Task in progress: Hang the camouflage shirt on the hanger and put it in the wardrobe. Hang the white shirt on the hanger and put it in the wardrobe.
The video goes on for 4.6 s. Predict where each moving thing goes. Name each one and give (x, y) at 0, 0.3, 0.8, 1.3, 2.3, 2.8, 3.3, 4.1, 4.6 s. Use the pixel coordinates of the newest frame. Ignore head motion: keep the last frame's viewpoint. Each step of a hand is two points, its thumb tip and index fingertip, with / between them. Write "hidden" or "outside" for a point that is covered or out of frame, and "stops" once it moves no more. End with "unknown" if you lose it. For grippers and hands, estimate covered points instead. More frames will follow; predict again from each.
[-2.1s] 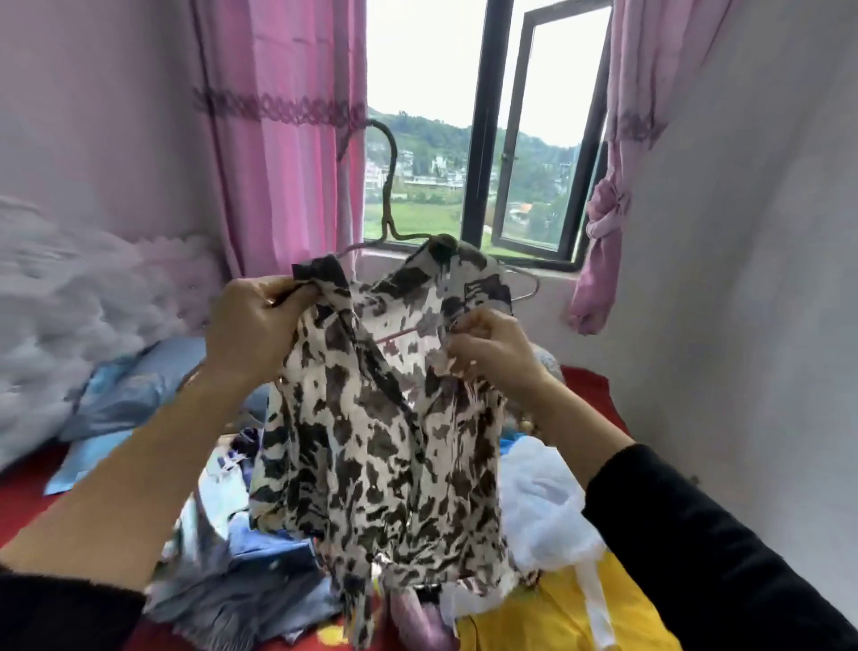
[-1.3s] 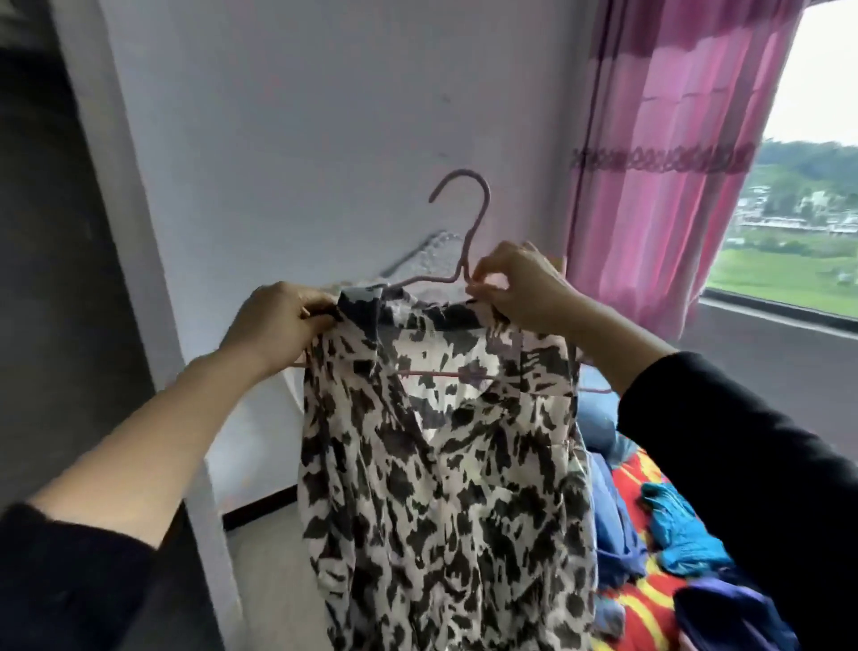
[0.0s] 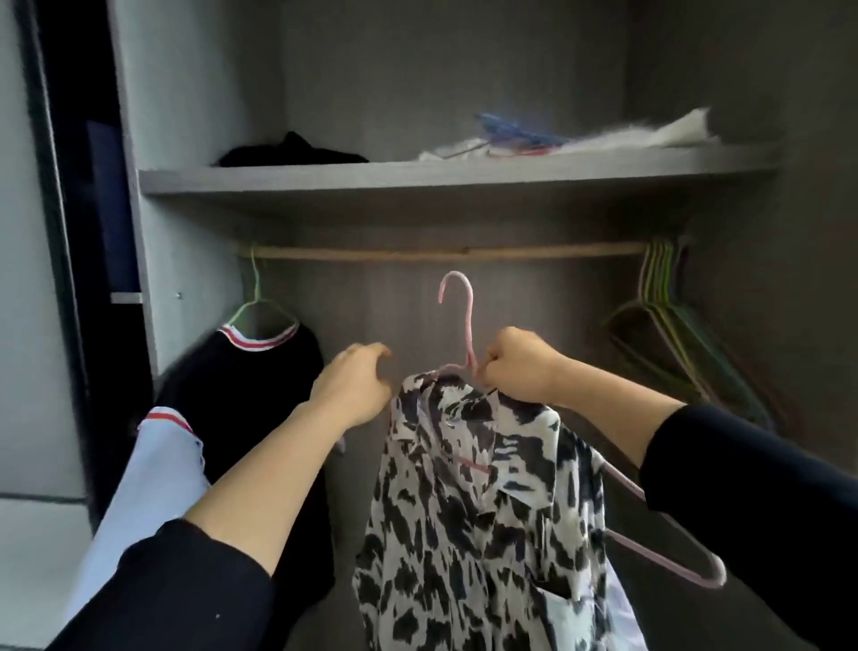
camouflage shirt: (480, 537) (373, 414) (297, 354) (261, 362) (348, 336) (348, 336) (348, 336) hidden hidden
pink hanger: (471, 369) (392, 313) (326, 283) (293, 299) hidden hidden hidden hidden hidden
pink hanger: hidden hidden hidden hidden (612, 302) (608, 307) (585, 334) outside hidden
left hand: (383, 376)/(387, 345) (318, 316)/(321, 288) (272, 262)/(276, 235) (264, 259)/(278, 233) (507, 260)/(512, 243) (506, 266)/(510, 248) (511, 272)/(513, 241) outside unknown
right hand: (469, 371)/(489, 384) (391, 315)/(404, 323) (319, 281)/(335, 285) (286, 298)/(290, 311) (604, 306)/(615, 291) (619, 302)/(624, 298) (574, 308)/(574, 319) outside unknown

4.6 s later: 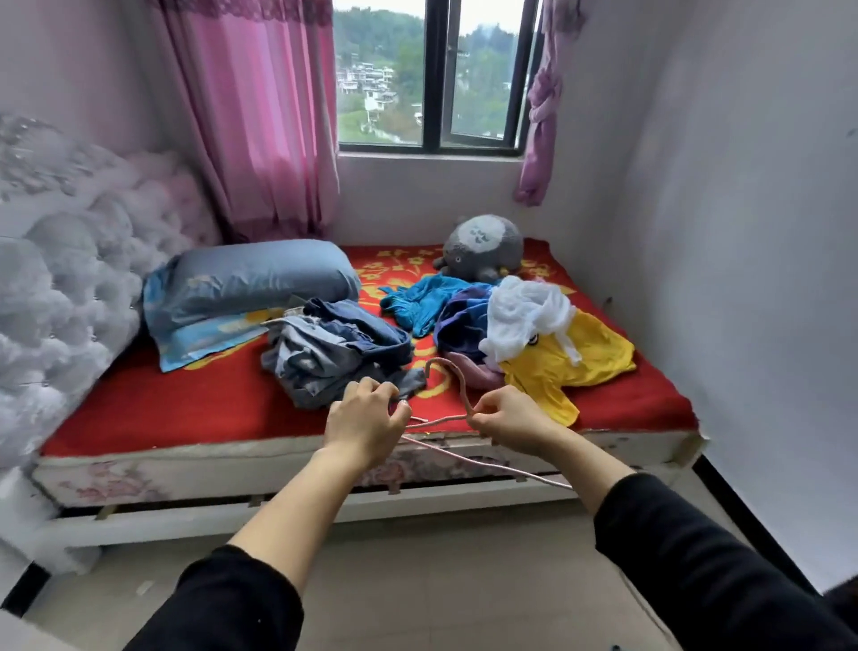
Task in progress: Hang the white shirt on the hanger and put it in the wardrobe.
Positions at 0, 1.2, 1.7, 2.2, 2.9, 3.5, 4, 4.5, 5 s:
pink hanger: (472, 432) (600, 296) (592, 302) (572, 293) (547, 293) (577, 254) (617, 192) (648, 109) (638, 147)
white shirt: (527, 317) (527, 317) (527, 317) (526, 312) (527, 309) (554, 300) (565, 226) (581, 180) (568, 201)
left hand: (406, 396)/(397, 391) (546, 295)/(537, 299) (539, 320)/(532, 309) (533, 320)/(527, 319) (539, 299)/(544, 297) (546, 263)/(549, 259) (561, 154)/(553, 163) (564, 91)/(550, 97) (558, 115)/(555, 125)
right hand: (468, 417)/(471, 429) (591, 289)/(599, 290) (586, 301)/(592, 299) (566, 293)/(570, 294) (530, 287)/(535, 293) (567, 253)/(570, 259) (606, 184)/(614, 183) (637, 121)/(639, 121) (621, 147)/(625, 148)

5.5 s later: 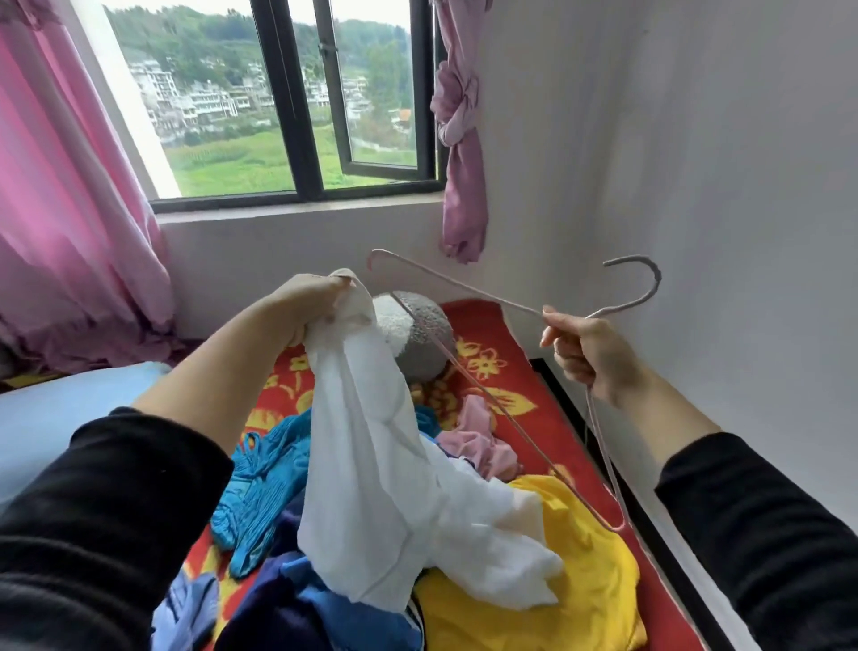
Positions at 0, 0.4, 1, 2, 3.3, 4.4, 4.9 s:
pink hanger: (556, 349) (536, 416) (533, 395) (448, 417) (376, 373) (173, 112) hidden
white shirt: (395, 470) (389, 474) (374, 489) (391, 481) (394, 468) (319, 381) outside
left hand: (351, 277)/(353, 304) (341, 279)/(343, 304) (279, 298)/(284, 320) (390, 381)/(400, 374) (318, 337)/(332, 343) (29, 109)/(54, 89) unknown
right hand: (542, 310)/(547, 343) (515, 384)/(531, 415) (509, 373)/(524, 399) (454, 408)/(427, 395) (516, 400)/(513, 415) (304, 111)/(333, 149) outside

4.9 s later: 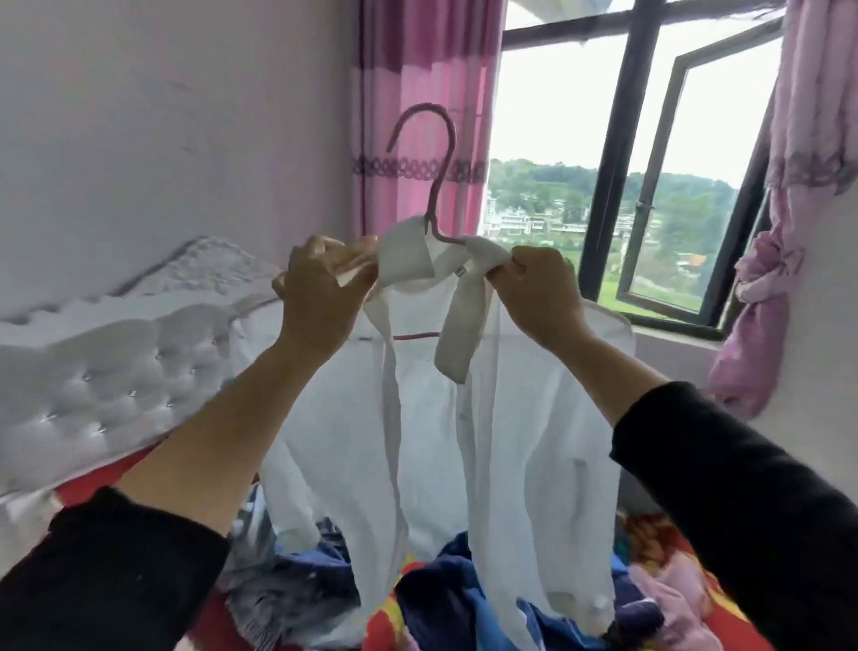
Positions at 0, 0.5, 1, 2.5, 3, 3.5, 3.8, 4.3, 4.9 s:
pink hanger: (432, 248) (50, 238) outside hidden hidden hidden hidden hidden hidden
white shirt: (442, 430) (174, 507) outside outside outside hidden hidden hidden hidden
left hand: (385, 258)/(372, 233) outside outside unknown
right hand: (499, 265)/(518, 291) (194, 257)/(220, 282) outside unknown

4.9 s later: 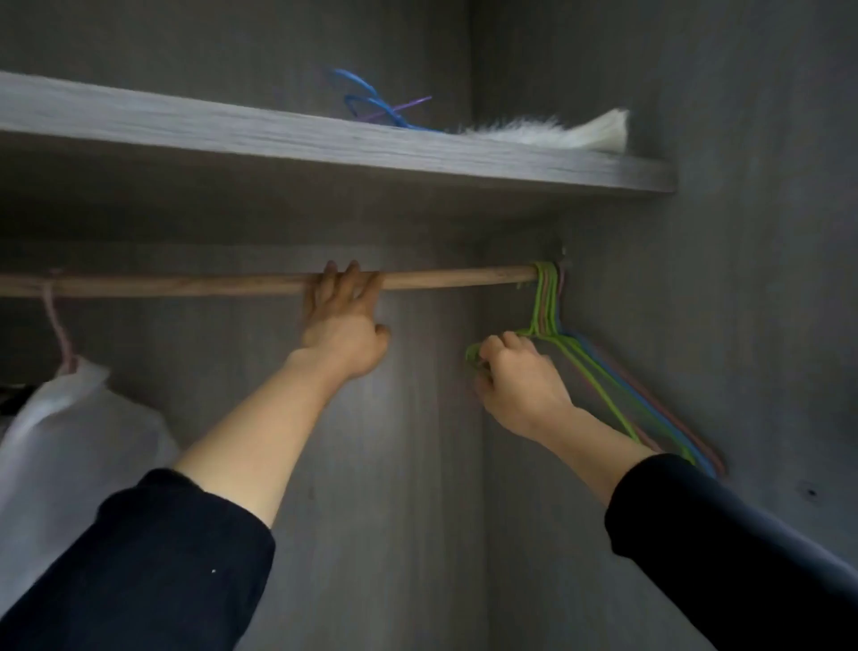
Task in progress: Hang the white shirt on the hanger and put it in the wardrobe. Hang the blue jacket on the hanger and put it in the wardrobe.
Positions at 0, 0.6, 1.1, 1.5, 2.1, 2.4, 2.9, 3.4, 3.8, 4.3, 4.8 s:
green hanger: (539, 356) (534, 356) (492, 378) (572, 504) hidden hidden hidden hidden hidden hidden hidden
left hand: (382, 323)/(378, 264) (399, 322)/(399, 263) (416, 315)/(403, 258) (444, 426)/(436, 385) outside unknown
right hand: (480, 371)/(487, 355) (545, 348)/(551, 346) (490, 355)/(491, 359) (553, 451)/(566, 494) unknown

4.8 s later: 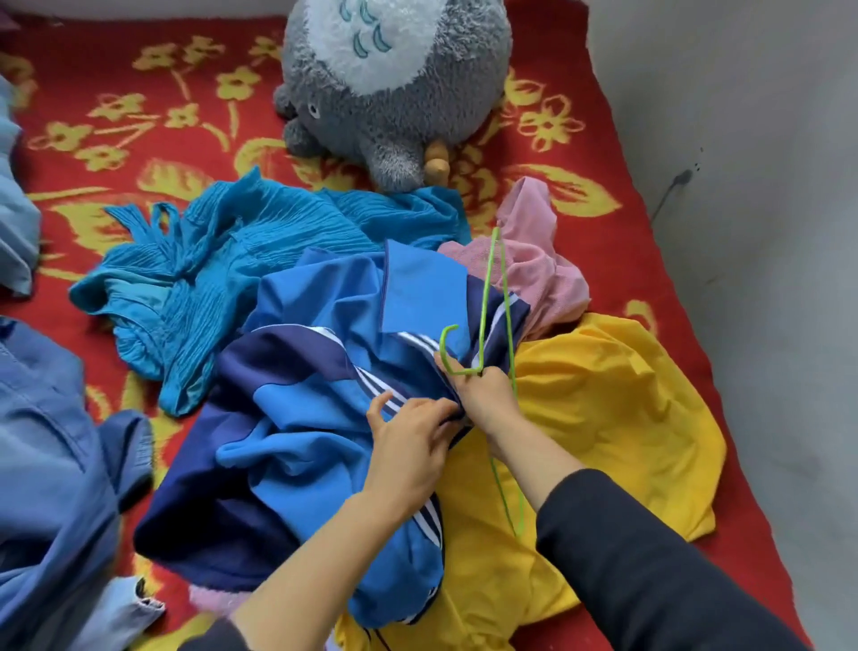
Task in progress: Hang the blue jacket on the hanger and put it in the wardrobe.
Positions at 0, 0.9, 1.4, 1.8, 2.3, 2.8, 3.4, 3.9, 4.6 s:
green hanger: (489, 373) outside hidden hidden hidden hidden outside hidden hidden
blue jacket with striped trim: (328, 416) (244, 540) hidden hidden outside outside outside outside outside
left hand: (455, 418)/(463, 417) (379, 107)/(309, 201) unknown
right hand: (436, 353)/(447, 384) outside/(725, 231) unknown

